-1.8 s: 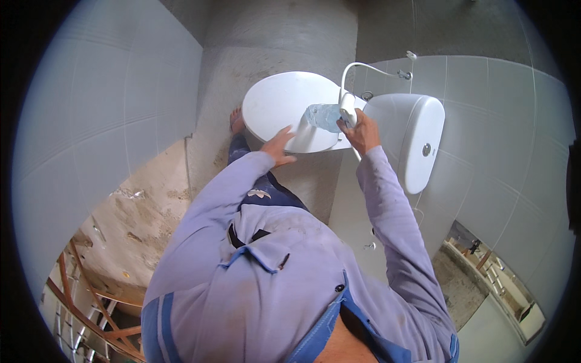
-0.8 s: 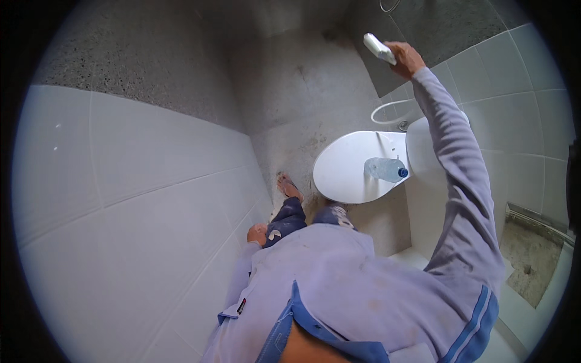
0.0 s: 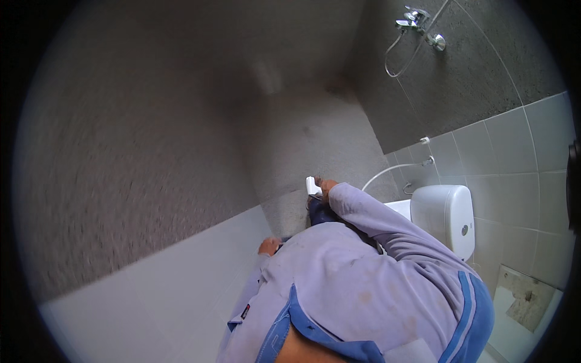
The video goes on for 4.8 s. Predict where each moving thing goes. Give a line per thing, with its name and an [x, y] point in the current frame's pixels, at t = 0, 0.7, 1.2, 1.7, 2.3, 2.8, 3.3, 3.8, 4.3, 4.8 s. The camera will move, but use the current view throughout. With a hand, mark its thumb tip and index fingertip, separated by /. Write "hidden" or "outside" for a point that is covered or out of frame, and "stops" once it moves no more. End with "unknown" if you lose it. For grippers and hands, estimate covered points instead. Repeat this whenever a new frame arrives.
white handheld bidet sprayer: [313, 188] [343, 147] [334, 121] [346, 84] [323, 114] [327, 144] [351, 133] [374, 123] [344, 116] [322, 102]
left hand: [278, 237]/[277, 239] [285, 136]/[279, 145] [277, 118]/[277, 117] [296, 63]/[299, 67] [290, 82]/[290, 87] [294, 88]/[294, 91] [324, 122]/[323, 127] [353, 92]/[347, 100] [316, 84]/[312, 97] [321, 86]/[313, 99]
right hand: [321, 195]/[323, 189] [343, 155]/[343, 156] [331, 128]/[330, 131] [332, 82]/[332, 88] [318, 117]/[318, 113] [318, 149]/[319, 151] [354, 140]/[351, 146] [358, 110]/[356, 119] [338, 120]/[353, 122] [315, 99]/[324, 113]

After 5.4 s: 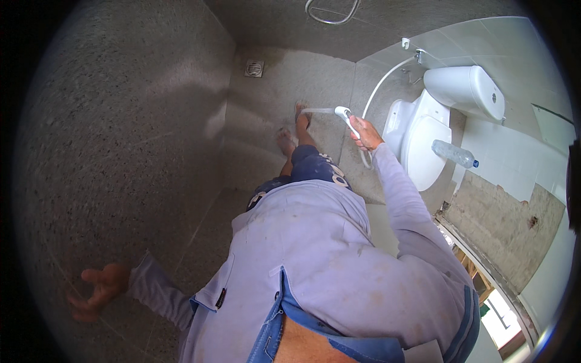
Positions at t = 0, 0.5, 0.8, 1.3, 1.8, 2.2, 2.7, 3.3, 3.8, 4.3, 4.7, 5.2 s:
white handheld bidet sprayer: [349, 121] [350, 126] [349, 125] [351, 126] [355, 118] [345, 123] [343, 105] [344, 106] [338, 110] [340, 117] [339, 127] [339, 116]
left hand: [83, 269]/[69, 294] [92, 253]/[74, 282] [87, 244]/[72, 272] [89, 243]/[73, 267] [92, 244]/[77, 269] [83, 239]/[70, 262] [91, 256]/[78, 274] [93, 254]/[79, 271] [89, 251]/[74, 268] [85, 239]/[69, 260] [82, 236]/[65, 255] [85, 242]/[69, 259]
right hand: [352, 116]/[349, 128] [357, 120]/[352, 133] [354, 121]/[351, 134] [357, 119]/[354, 134] [362, 115]/[356, 128] [351, 116]/[349, 129] [350, 105]/[346, 113] [350, 105]/[348, 111] [345, 108]/[344, 116] [347, 111]/[347, 123] [344, 121]/[348, 135] [345, 116]/[345, 123]

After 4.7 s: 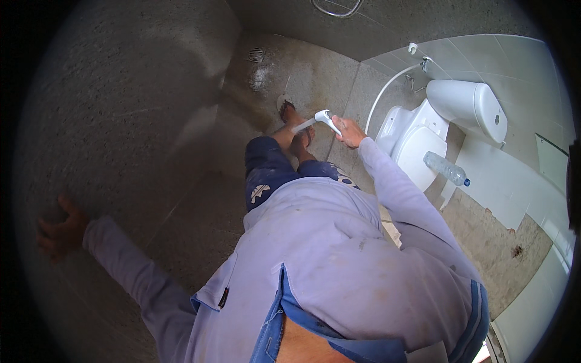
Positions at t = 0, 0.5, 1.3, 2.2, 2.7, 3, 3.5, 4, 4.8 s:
white handheld bidet sprayer: [328, 122] [330, 110] [332, 107] [334, 116] [331, 115] [329, 123] [336, 120] [341, 118] [319, 118]
left hand: [58, 201]/[41, 218] [61, 206]/[44, 222] [65, 209]/[47, 224] [62, 199]/[44, 216] [65, 201]/[45, 214] [59, 189]/[40, 204] [64, 195]/[47, 215] stops
right hand: [334, 116]/[336, 131] [335, 111]/[335, 118] [335, 107]/[338, 115] [339, 114]/[338, 123] [337, 113]/[337, 122] [334, 120]/[336, 126] [339, 113]/[344, 126] [347, 115]/[345, 128] [324, 110]/[328, 130]

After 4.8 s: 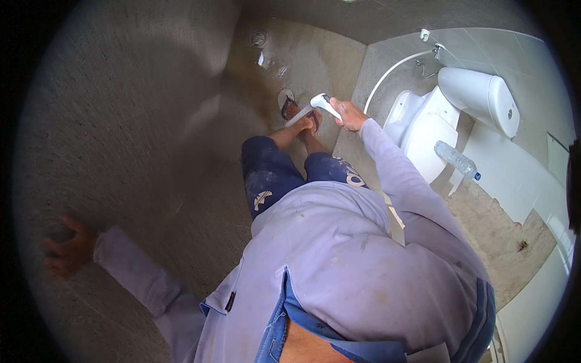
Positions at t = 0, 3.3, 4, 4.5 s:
white handheld bidet sprayer: [326, 106] [342, 118] [356, 113] [355, 120]
left hand: [62, 211]/[47, 236] [59, 206]/[41, 230] [63, 204]/[45, 225] [60, 202]/[42, 221]
right hand: [332, 99]/[335, 119] [345, 116]/[351, 123] [361, 114]/[361, 122] [361, 115]/[359, 130]

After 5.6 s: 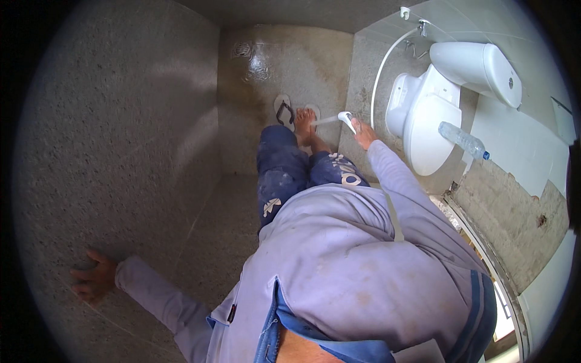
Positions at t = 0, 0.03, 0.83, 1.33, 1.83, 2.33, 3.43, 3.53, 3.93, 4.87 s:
white handheld bidet sprayer: [349, 122] [348, 121] [343, 122] [341, 119] [334, 123] [346, 121] [398, 198] [389, 204] [387, 192] [394, 127]
left hand: [87, 246]/[72, 267] [87, 245]/[72, 266] [84, 246]/[68, 266] [82, 237]/[66, 258] [80, 239]/[65, 260] [83, 242]/[67, 263] [180, 131]/[178, 119] [181, 118]/[181, 103] [196, 105]/[200, 89] [236, 156]/[236, 141]
right hand: [352, 118]/[352, 124] [352, 119]/[352, 125] [348, 118]/[348, 125] [348, 118]/[347, 126] [337, 122]/[338, 127] [350, 121]/[352, 127] [403, 204]/[392, 193] [393, 212]/[385, 199] [393, 200]/[383, 190] [402, 127]/[393, 131]

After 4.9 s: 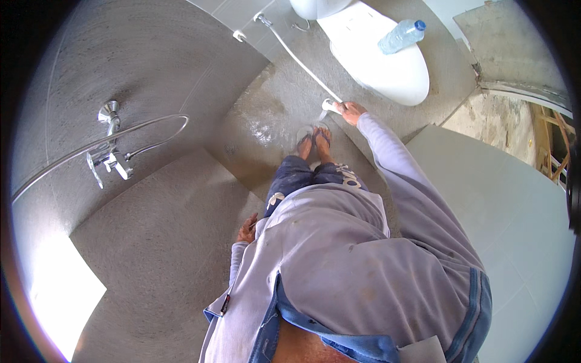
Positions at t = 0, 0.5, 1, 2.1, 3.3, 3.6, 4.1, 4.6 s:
white handheld bidet sprayer: [333, 107] [332, 126] [302, 138] [185, 197] [221, 161] [224, 157] [221, 158] [224, 161]
left hand: [256, 223]/[253, 214] [241, 207]/[244, 202] [285, 167]/[287, 165] [180, 223]/[196, 178] [223, 165]/[233, 160] [225, 159]/[236, 156] [219, 162]/[236, 160] [225, 166]/[237, 162]
right hand: [334, 103]/[341, 108] [335, 123]/[342, 128] [302, 147]/[310, 133] unknown

